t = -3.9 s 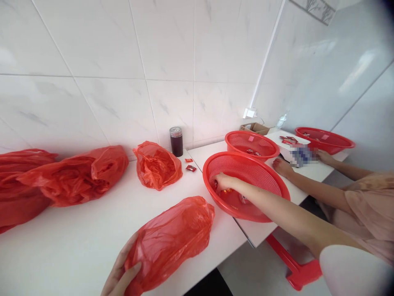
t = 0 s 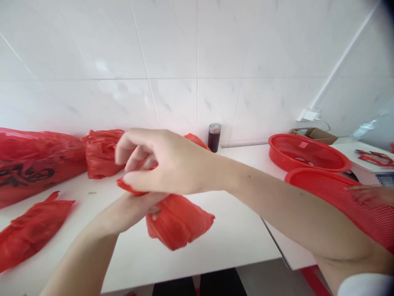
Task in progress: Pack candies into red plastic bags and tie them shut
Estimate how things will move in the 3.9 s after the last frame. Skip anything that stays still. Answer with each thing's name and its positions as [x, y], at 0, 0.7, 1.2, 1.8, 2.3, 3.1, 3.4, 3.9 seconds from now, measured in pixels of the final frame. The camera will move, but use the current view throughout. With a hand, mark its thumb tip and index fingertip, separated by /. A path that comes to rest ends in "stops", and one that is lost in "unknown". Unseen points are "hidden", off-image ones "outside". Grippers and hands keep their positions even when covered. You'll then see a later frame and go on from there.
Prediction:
small red plastic bag: [179, 220] [177, 207] [181, 211] [185, 212] [186, 204] [91, 215] [80, 219] [80, 219]
small red plastic bag: hidden hidden hidden hidden hidden [188, 162] [185, 162] [179, 213]
right hand: [135, 179]/[127, 172] [177, 171]/[171, 176] [201, 181]/[201, 187] [199, 188]/[197, 191] [199, 184]/[200, 185] [189, 167]/[192, 163] [192, 165]/[191, 166] [183, 214]/[184, 215]

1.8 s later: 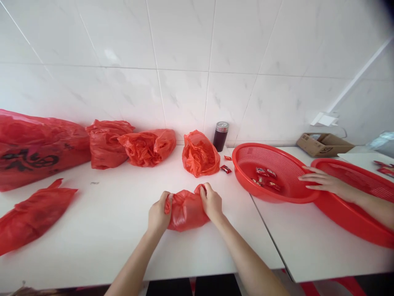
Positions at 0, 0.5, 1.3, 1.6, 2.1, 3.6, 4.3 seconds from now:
small red plastic bag: [187, 210] [187, 202] [92, 207] [80, 210] stops
small red plastic bag: hidden hidden [192, 160] [191, 160] [181, 213] [185, 213] [195, 216]
left hand: [171, 196]/[172, 202] [171, 195]/[172, 198] [91, 210]/[67, 208] [161, 203]/[164, 200] [177, 203]/[175, 204] [166, 229]/[155, 212] [196, 227]/[192, 209]
right hand: [202, 188]/[200, 191] [201, 183]/[202, 184] [193, 165]/[197, 161] [198, 164]/[196, 165] [185, 214]/[185, 215] [215, 213]/[212, 207] [206, 226]/[204, 216]

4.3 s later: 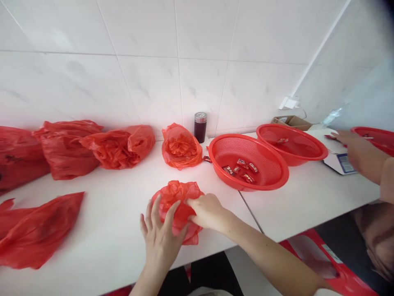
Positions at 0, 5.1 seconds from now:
handful of wrapped candies: [241, 170] [198, 196]
right hand: [191, 217]/[189, 209] [192, 199]/[188, 186]

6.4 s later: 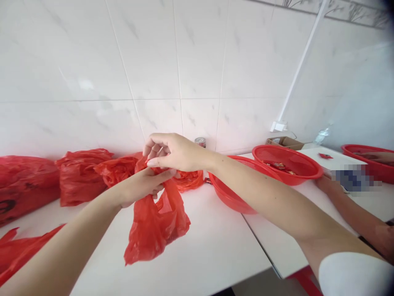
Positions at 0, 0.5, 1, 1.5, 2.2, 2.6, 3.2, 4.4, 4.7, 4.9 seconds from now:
small red plastic bag: [155, 222] [156, 215] [163, 227] [159, 222] [164, 219] [165, 224] [158, 228] [60, 261] [64, 263] [64, 263]
left hand: [176, 171]/[173, 181] [159, 182]/[160, 193] [156, 186]/[163, 179] [130, 232]/[138, 234] [144, 216]/[147, 220] [147, 226]/[150, 232] [131, 253]/[131, 256] [63, 251]/[40, 238] unknown
right hand: [156, 161]/[150, 158] [161, 191]/[161, 190] [163, 183]/[162, 189] [185, 189]/[184, 193] [176, 203]/[176, 206] [168, 198]/[172, 203] [166, 184]/[163, 187] [157, 225]/[153, 228] [137, 246]/[132, 237] [93, 286]/[83, 261]

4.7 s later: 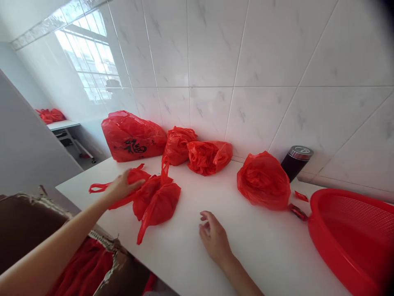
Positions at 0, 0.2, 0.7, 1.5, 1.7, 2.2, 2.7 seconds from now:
small red plastic bag: [145, 196] [145, 196] [145, 196] [145, 196] [145, 196] [131, 195] [127, 196]
small red plastic bag: [161, 202] [161, 202] [148, 197] [149, 201] [149, 201] [142, 197] [147, 193]
tied red plastic bag: [126, 188] [124, 188] [122, 192] [118, 198] [116, 199] [115, 191] [113, 192]
right hand: [202, 226]/[200, 215] [171, 233]/[170, 210] [147, 218]/[148, 199] [163, 232]/[156, 220] stops

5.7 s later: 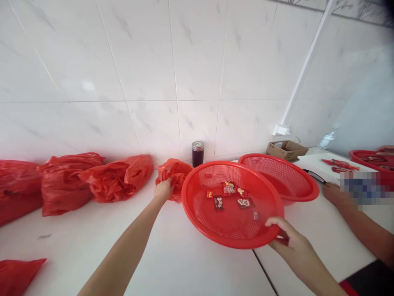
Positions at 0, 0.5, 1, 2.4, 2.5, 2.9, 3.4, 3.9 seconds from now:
small red plastic bag: hidden [154, 225] [160, 271] outside outside [186, 295] [190, 280] [193, 283]
handful of wrapped candies: [228, 196] [228, 196] [228, 196] [228, 196] [228, 196] [228, 196] [217, 196] [215, 197]
right hand: [268, 236]/[267, 226] [256, 247]/[261, 239] [175, 267]/[174, 262] outside outside [215, 199]/[213, 185] [217, 210]/[208, 186] [215, 205]/[207, 195]

